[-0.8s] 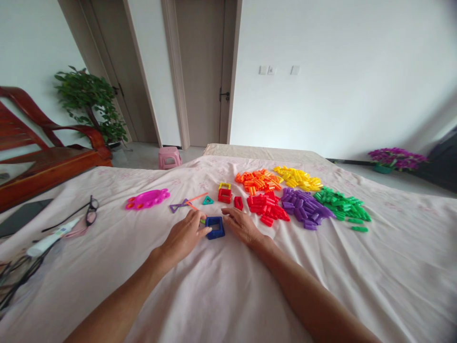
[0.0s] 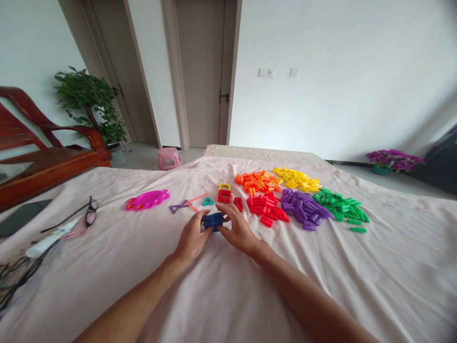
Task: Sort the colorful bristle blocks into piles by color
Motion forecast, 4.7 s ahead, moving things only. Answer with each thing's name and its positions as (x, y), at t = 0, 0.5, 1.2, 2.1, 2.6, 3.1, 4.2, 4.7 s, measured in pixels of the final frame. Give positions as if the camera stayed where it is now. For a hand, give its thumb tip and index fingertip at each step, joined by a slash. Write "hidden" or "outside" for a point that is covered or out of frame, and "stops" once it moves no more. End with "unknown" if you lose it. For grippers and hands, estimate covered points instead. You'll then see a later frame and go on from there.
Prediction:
stack of blue square tiles: (214, 221) (215, 224) (222, 211) stops
purple triangle tile: (184, 203) (184, 203) (184, 203) (184, 203) (184, 203) (184, 204) (191, 215) (190, 216)
purple triangle tile with green back: (174, 209) (174, 209) (174, 209) (174, 209) (174, 209) (174, 208) (185, 203) (186, 201)
left hand: (211, 227)/(210, 212) (209, 234)/(210, 209) (218, 209)/(217, 203) (218, 213)/(219, 202) (185, 205)/(188, 201) (177, 212)/(176, 206) (190, 210)/(191, 211) (189, 207)/(191, 209)
right hand: (222, 228)/(215, 206) (223, 232)/(216, 208) (227, 211)/(228, 202) (240, 218)/(231, 202) (245, 214)/(238, 199) (244, 212)/(236, 200) (243, 206)/(236, 198) (239, 202)/(239, 203)

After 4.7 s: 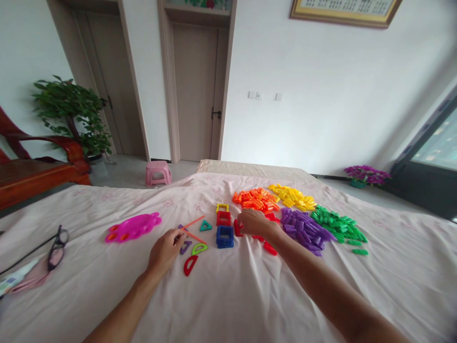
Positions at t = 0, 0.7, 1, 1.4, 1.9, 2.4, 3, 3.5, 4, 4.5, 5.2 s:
red rectangular tile: (238, 228) (235, 224) (236, 212) (224, 193) (220, 197) stops
purple triangle tile: (185, 248) (185, 248) (185, 248) (185, 248) (185, 248) (185, 248) (188, 234) (207, 203) stops
purple triangle tile with green back: (181, 229) (181, 227) (181, 227) (180, 226) (179, 226) (177, 229) (178, 228) (176, 226) (173, 227) (170, 219) (208, 202)
left hand: (185, 234)/(186, 237) (185, 234)/(187, 236) (185, 234)/(187, 236) (185, 234)/(187, 237) (182, 238)/(187, 233) (170, 231)/(173, 225) (173, 230)/(176, 227) (177, 233)/(179, 232) (172, 229)/(173, 228) (160, 225)/(156, 214) (164, 228)/(169, 220)
right hand: (241, 227)/(240, 228) (234, 225)/(233, 211) (237, 217)/(236, 205) (228, 199)/(222, 186) (222, 198)/(217, 189) (187, 244)/(183, 240) (187, 233)/(186, 231) (209, 202)/(205, 200) (175, 236)/(172, 227) (171, 216)/(172, 221) (209, 203)/(211, 203)

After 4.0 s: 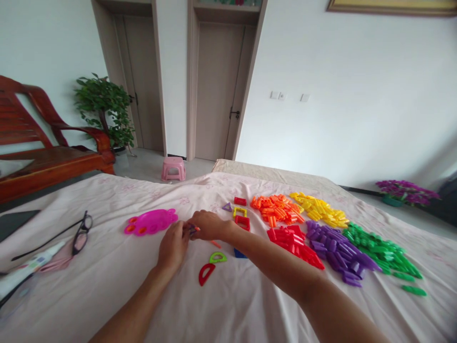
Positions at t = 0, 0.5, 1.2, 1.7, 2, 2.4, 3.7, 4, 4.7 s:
purple triangle tile with green back: (191, 229) (188, 219) (227, 205) (226, 206) (225, 206) hidden hidden (229, 208) (229, 208)
teal triangle tile: (222, 230) (222, 230) (222, 230) (222, 230) (222, 230) (222, 230) (225, 218) hidden hidden
orange stick: (215, 244) (215, 244) (215, 244) (215, 244) (215, 244) (215, 244) (215, 244) (202, 235) (205, 227)
left hand: (188, 230)/(189, 228) (177, 224)/(174, 211) (181, 228)/(186, 220) (182, 229)/(188, 224) (183, 228)/(189, 225) (183, 229)/(189, 225) (184, 229)/(190, 225) (184, 229)/(190, 226) (193, 229)/(195, 229)
right hand: (191, 238)/(188, 227) (189, 216)/(189, 221) (227, 206)/(228, 206) (229, 208)/(225, 204) (230, 209)/(225, 206) (219, 233)/(214, 223) (225, 222)/(222, 222) (201, 236)/(200, 216) (214, 212)/(210, 203)

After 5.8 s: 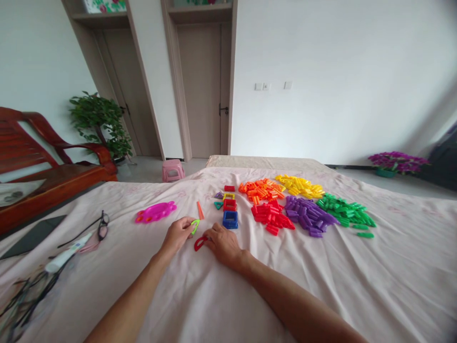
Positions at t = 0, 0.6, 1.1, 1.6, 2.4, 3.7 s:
lime green semicircle tile: (195, 227) (199, 230) (203, 234) (208, 225) (206, 228) hidden
red semicircle tile: (200, 243) (206, 233) (207, 232) (208, 229) (207, 228) (210, 232)
left hand: (198, 225)/(197, 222) (201, 227)/(201, 224) (205, 229)/(205, 225) (208, 229)/(206, 223) (207, 225)/(204, 224) (209, 229)/(211, 224)
right hand: (205, 242)/(203, 237) (211, 232)/(208, 233) (212, 230)/(206, 229) (210, 227)/(212, 228) (214, 226)/(212, 228) (214, 226)/(212, 233)

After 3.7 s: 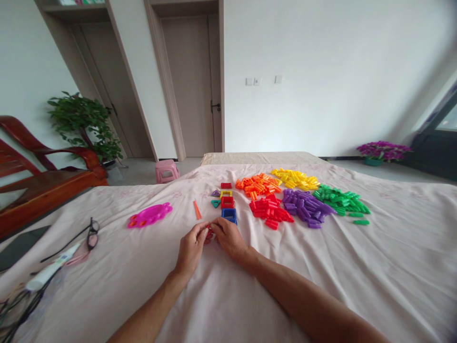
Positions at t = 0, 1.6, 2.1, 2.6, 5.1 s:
red semicircle tile: (209, 232) (217, 220) stops
pink paw-shaped plastic toy: (151, 215) (150, 211) (167, 197) (194, 199) (205, 189)
left hand: (207, 228)/(210, 223) (148, 220)/(152, 216) (157, 189)/(157, 191) (184, 201)/(181, 194) (162, 217)/(162, 211)
right hand: (213, 225)/(211, 232) (240, 208)/(235, 205) (242, 209)/(236, 206) (241, 210)/(236, 206) (247, 245)/(243, 239)

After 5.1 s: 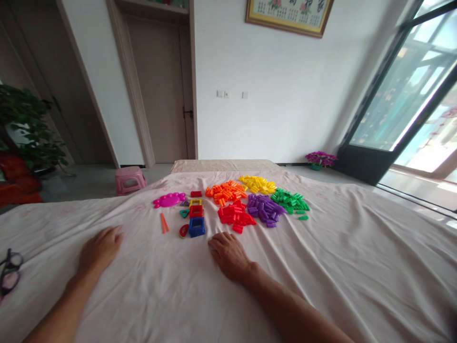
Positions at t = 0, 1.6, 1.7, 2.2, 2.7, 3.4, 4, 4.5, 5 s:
stack of blue square tiles: (197, 227) (197, 227) (197, 227) (197, 227) (197, 227) (197, 227) (197, 227) (185, 230) (156, 226)
pink paw-shaped plastic toy: (170, 200) (161, 193) (165, 187) (218, 227) (314, 189) (281, 192) (241, 196) (216, 200) (181, 204)
pile of green blocks: (291, 201) (291, 201) (291, 201) (291, 201) (291, 201) (275, 204) (246, 212) (224, 221) (189, 225)
pile of purple blocks: (265, 209) (265, 209) (265, 209) (265, 209) (265, 209) (263, 211) (237, 223) (220, 237) (192, 245)
pile of red blocks: (236, 215) (236, 215) (236, 215) (236, 215) (236, 215) (236, 215) (217, 220) (200, 227) (179, 251)
stack of red square tiles: (196, 212) (196, 212) (196, 212) (196, 212) (196, 212) (196, 212) (196, 212) (187, 213) (163, 215)
left hand: (120, 235)/(120, 228) (160, 202)/(154, 204) (160, 201)/(157, 201) (203, 235)/(204, 231) unknown
right hand: (212, 251)/(208, 247) (214, 249)/(208, 246) (217, 247)/(209, 237) (227, 232)/(222, 232) (319, 194)/(318, 194) (283, 198)/(282, 200) (247, 207)/(244, 203) (223, 211)/(220, 208) (193, 218)/(185, 214)

